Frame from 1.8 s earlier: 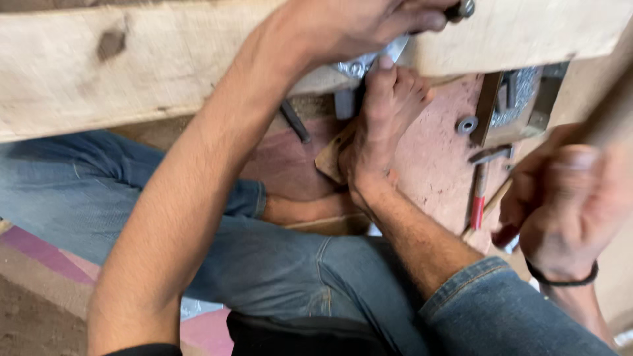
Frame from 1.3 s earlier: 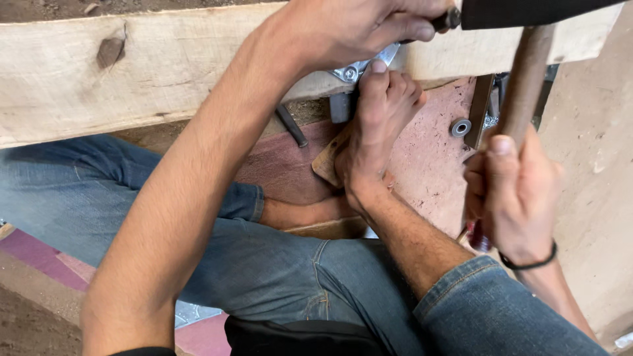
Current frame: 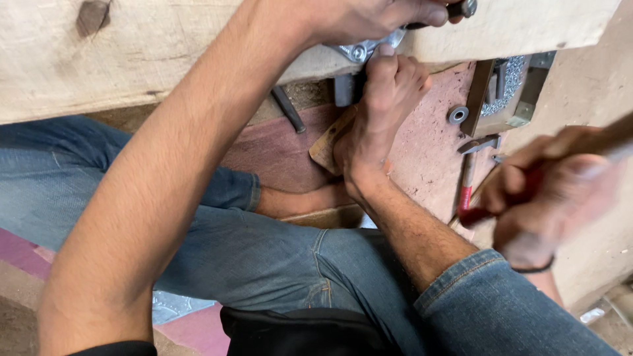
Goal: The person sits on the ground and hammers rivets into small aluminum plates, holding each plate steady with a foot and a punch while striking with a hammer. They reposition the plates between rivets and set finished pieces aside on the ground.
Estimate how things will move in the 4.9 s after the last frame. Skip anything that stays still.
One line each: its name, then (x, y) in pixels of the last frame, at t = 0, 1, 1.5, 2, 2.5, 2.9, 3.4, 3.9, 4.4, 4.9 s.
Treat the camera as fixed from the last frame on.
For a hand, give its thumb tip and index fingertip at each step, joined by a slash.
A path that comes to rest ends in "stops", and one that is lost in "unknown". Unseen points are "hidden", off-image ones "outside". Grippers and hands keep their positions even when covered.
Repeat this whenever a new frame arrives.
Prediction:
large wooden-handled hammer: (593, 148) (513, 101) (605, 149) (563, 116) (457, 142) (393, 144) (383, 144) (384, 142) (389, 143) (394, 144)
dark steel punch: (443, 14) (439, 23) (434, 29) (427, 33) outside outside hidden outside outside (282, 16)
heart-shaped riveted aluminum plate: (366, 44) (366, 44) (366, 44) (366, 44) outside (343, 8) hidden outside outside hidden
left hand: (433, 10)/(428, 7) (437, 39)/(449, 31) (437, 30)/(451, 14) (425, 40)/(436, 30) outside outside unknown
right hand: (553, 167)/(517, 162) (520, 151)/(486, 160) (566, 171)/(513, 163) (527, 162)/(495, 161) (422, 121)/(431, 103) (387, 155)/(396, 156) (378, 157)/(384, 148) (379, 158)/(388, 151) (385, 160)/(391, 156) (388, 159)/(393, 160)

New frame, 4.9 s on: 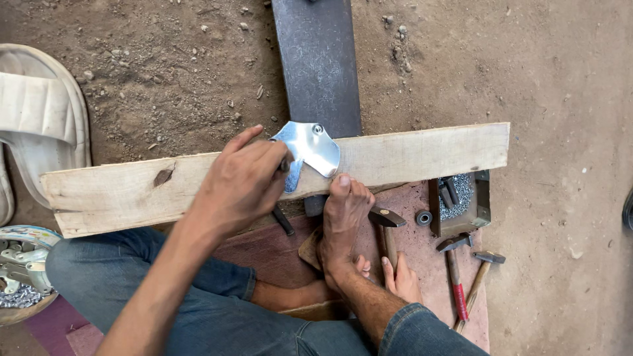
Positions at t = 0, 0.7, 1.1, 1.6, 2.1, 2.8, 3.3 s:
large wooden-handled hammer: (390, 245) (401, 237) (376, 190) (414, 211) (378, 205) (418, 215) (378, 191)
dark steel punch: (284, 165) (309, 127) (318, 131) (320, 132) (327, 121) (357, 100) (356, 102)
heart-shaped riveted aluminum plate: (307, 150) (318, 150) (322, 152) stops
left hand: (279, 173)/(284, 149) (304, 156)/(299, 131) (295, 150)/(304, 137) (297, 152)/(308, 134) (303, 140)/(314, 124) (358, 112)/(371, 96) (357, 112)/(371, 93)
right hand: (385, 259)/(391, 260) (408, 251)/(399, 259) (380, 218)/(380, 209) (331, 186)/(332, 181) (379, 228)/(382, 226) (402, 235)/(395, 228) (377, 221)/(379, 218)

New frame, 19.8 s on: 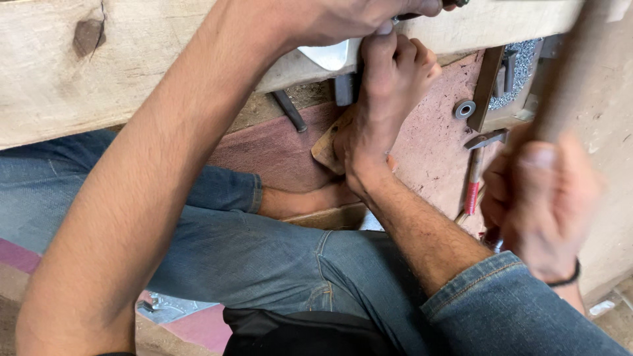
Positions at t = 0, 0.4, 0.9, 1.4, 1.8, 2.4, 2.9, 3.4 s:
large wooden-handled hammer: (559, 99) (511, 111) (422, 135) (411, 133) (405, 131) (504, 143) (476, 77) (433, 65)
dark steel punch: (435, 7) outside outside outside outside outside outside outside
heart-shaped riveted aluminum plate: (328, 51) (347, 12) outside (280, 1) outside outside stops
left hand: (405, 11)/(391, 17) outside outside outside outside outside outside outside
right hand: (379, 50)/(382, 52) (368, 45)/(371, 36) (342, 43)/(343, 26) (320, 35)/(332, 12) (306, 36)/(319, 17) (397, 94)/(421, 75) (444, 121)/(438, 120) (436, 124)/(432, 126)

